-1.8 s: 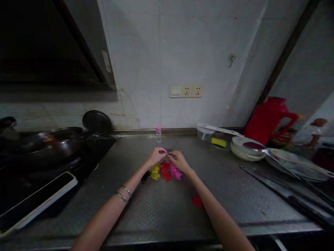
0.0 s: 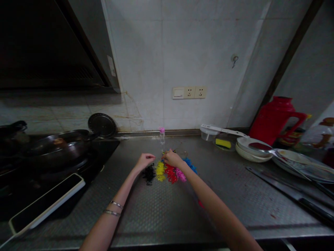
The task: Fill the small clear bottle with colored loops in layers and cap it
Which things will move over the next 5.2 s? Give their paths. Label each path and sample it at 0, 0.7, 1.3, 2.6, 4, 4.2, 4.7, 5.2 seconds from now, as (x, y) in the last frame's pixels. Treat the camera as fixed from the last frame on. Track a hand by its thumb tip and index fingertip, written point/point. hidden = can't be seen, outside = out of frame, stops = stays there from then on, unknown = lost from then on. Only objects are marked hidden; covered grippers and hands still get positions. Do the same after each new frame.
left hand: (155, 159)/(156, 158) (163, 165)/(164, 165) (164, 167)/(165, 167) (145, 156)/(146, 157) stops
right hand: (165, 160)/(162, 159) (174, 157)/(172, 157) (191, 158)/(189, 158) (193, 158)/(190, 157) (178, 151)/(176, 150) (178, 151)/(176, 151) (178, 154)/(176, 153) (176, 154)/(175, 154)

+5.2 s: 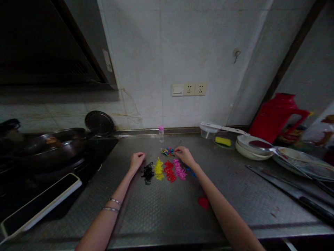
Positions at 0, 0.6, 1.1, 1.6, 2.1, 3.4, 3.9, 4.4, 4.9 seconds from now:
small black loop: hidden (161, 159) (160, 160) (145, 163) hidden hidden hidden hidden hidden
left hand: (145, 154)/(147, 155) (159, 162)/(162, 161) (159, 162)/(160, 164) (145, 163)/(144, 165) (146, 156)/(142, 162) (148, 154)/(148, 158) (148, 154)/(148, 158) (147, 155)/(147, 158) (150, 157)/(152, 158)
right hand: (175, 153)/(174, 152) (163, 160)/(163, 160) (163, 160)/(162, 160) (177, 156)/(174, 154) (176, 155)/(173, 154) (163, 161)/(158, 157) (155, 168)/(149, 166) (153, 170)/(147, 168) (171, 151)/(168, 149)

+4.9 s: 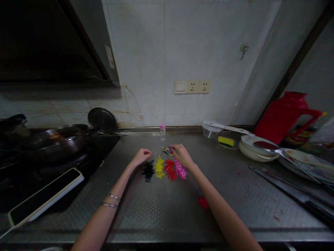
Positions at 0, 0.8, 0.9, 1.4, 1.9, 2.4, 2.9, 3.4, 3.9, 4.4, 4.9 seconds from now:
left hand: (151, 155)/(153, 156) (163, 153)/(164, 153) (163, 153)/(164, 153) (159, 155)/(160, 156) (156, 157)/(158, 158) (155, 155)/(157, 155) (160, 154)/(163, 153) (164, 151)/(165, 152) (187, 153)/(186, 151) (153, 143)/(154, 146) (152, 146)/(154, 149)
right hand: (172, 150)/(169, 147) (181, 152)/(178, 151) (180, 152)/(177, 151) (177, 154)/(175, 153) (177, 153)/(175, 153) (163, 162)/(160, 161) (182, 148)/(180, 143) (191, 148)/(189, 144) (195, 148)/(193, 144) (191, 150)/(189, 148) (179, 152)/(177, 151)

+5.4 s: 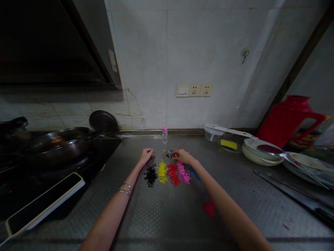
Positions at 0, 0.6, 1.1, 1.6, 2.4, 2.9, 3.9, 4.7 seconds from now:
small blue loop: hidden hidden hidden hidden hidden hidden (173, 151) (181, 142)
left hand: (154, 149)/(155, 153) (154, 149)/(155, 153) (154, 149)/(155, 153) (156, 149)/(157, 154) (167, 156)/(170, 156) (168, 154)/(170, 154) (166, 153)/(167, 154) (185, 160)/(186, 160)
right hand: (175, 158)/(172, 156) (173, 156)/(168, 152) (166, 162)/(159, 160) (182, 151)/(178, 150) (180, 155)/(175, 154) (175, 155)/(171, 151) (176, 151)/(175, 152) (185, 143)/(183, 143)

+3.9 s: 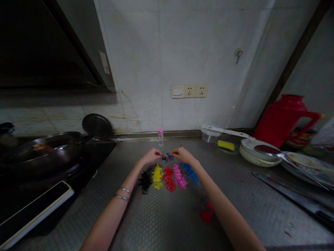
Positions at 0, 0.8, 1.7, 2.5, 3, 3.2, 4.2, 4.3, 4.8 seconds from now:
small blue loop: (169, 154) (177, 145) (184, 157) hidden hidden hidden hidden hidden hidden
small yellow loop: hidden hidden (183, 155) (185, 153) (163, 164) (158, 168) hidden hidden hidden
left hand: (161, 157)/(162, 158) (181, 164)/(182, 164) (185, 157)/(183, 159) (176, 157)/(178, 158) (159, 153)/(160, 154) (158, 156)/(160, 155) (166, 163)/(167, 163) stops
right hand: (172, 155)/(171, 156) (181, 146)/(178, 146) (188, 156)/(185, 158) (190, 153)/(188, 155) (167, 167)/(162, 169) (163, 171)/(158, 170) (180, 158)/(175, 159) (180, 158)/(175, 159) (176, 161)/(171, 160)

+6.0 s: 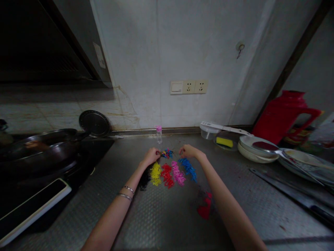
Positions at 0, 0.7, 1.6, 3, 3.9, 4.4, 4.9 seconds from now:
small black loop: hidden hidden hidden hidden hidden (161, 155) (152, 159)
left hand: (159, 156)/(161, 155) (160, 156)/(162, 157) (163, 157)/(165, 156) (161, 156)/(163, 157) (161, 158)/(162, 158) (161, 157)/(162, 158) (149, 161)/(151, 162)
right hand: (183, 157)/(179, 155) (170, 157)/(169, 156) (172, 158)/(170, 159) (175, 157)/(173, 158) (187, 156)/(185, 157) (177, 155)/(174, 155) (175, 155)/(173, 157)

